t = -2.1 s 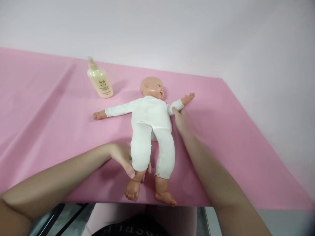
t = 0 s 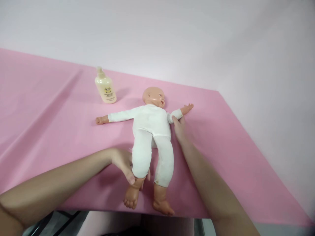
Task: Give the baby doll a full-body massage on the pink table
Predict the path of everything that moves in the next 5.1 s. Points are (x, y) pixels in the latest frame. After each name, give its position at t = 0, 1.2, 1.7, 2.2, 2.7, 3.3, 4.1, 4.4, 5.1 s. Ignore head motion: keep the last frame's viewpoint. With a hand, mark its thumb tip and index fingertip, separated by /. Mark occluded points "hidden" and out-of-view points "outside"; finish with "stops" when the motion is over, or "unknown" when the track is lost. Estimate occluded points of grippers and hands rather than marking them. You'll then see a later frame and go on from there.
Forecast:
left hand: (125, 190)/(150, 181) (126, 189)/(147, 183) (127, 186)/(149, 181) (127, 186)/(149, 181) (127, 187)/(149, 181) (127, 186)/(149, 181) (128, 186)/(149, 182) (130, 184)/(150, 181) (128, 186)/(149, 180)

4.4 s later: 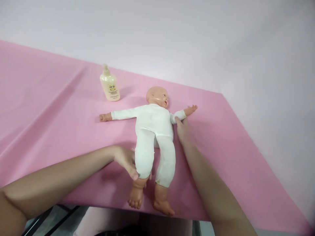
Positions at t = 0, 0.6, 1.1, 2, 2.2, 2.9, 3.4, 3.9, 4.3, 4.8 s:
right hand: (176, 115)/(187, 106) (176, 115)/(186, 106) (176, 115)/(187, 106) (176, 114)/(187, 106) (176, 114)/(188, 106) (175, 115)/(185, 107) (175, 114)/(184, 107) (176, 114)/(184, 107) (176, 114)/(188, 106) (174, 115)/(177, 110)

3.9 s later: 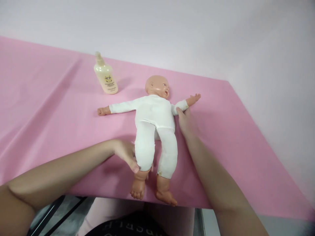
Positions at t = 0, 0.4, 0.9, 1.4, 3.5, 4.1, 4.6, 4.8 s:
left hand: (130, 177)/(151, 171) (130, 177)/(152, 172) (130, 177)/(153, 172) (140, 149)/(154, 158) (122, 124)/(133, 143) (118, 172)/(136, 182) (129, 179)/(148, 179) (126, 181)/(147, 179)
right hand: (177, 105)/(187, 97) (178, 105)/(190, 96) (175, 106)/(179, 101) (171, 114)/(169, 105) (174, 111)/(178, 100) (184, 109)/(188, 102) (185, 109)/(192, 101) (184, 109)/(191, 101)

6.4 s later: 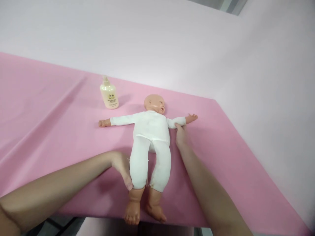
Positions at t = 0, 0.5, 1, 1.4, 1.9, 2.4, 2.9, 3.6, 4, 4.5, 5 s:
left hand: (122, 194)/(144, 188) (121, 194)/(142, 190) (126, 157)/(138, 171) (126, 155)/(135, 170) unknown
right hand: (176, 123)/(178, 118) (177, 122)/(182, 116) (171, 124)/(175, 115) (167, 126)/(168, 119) (182, 120)/(189, 116) (187, 121)/(192, 117) (189, 120)/(189, 117) (177, 121)/(177, 116) (175, 120)/(170, 120) (169, 123)/(169, 122) (173, 121)/(171, 120)

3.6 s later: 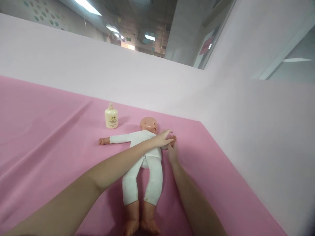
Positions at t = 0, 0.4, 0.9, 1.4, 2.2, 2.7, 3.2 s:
left hand: (172, 141)/(173, 135) (171, 143)/(171, 139) (170, 145)/(170, 139) (171, 143)/(171, 139) (171, 151)/(173, 142) (170, 141)/(172, 141) (169, 141)/(171, 141)
right hand: (167, 140)/(167, 136) (165, 138)/(161, 138) (160, 141)/(160, 141) (164, 139)/(162, 138) (173, 139)/(169, 138) (174, 139)/(170, 138) (176, 139)/(172, 138)

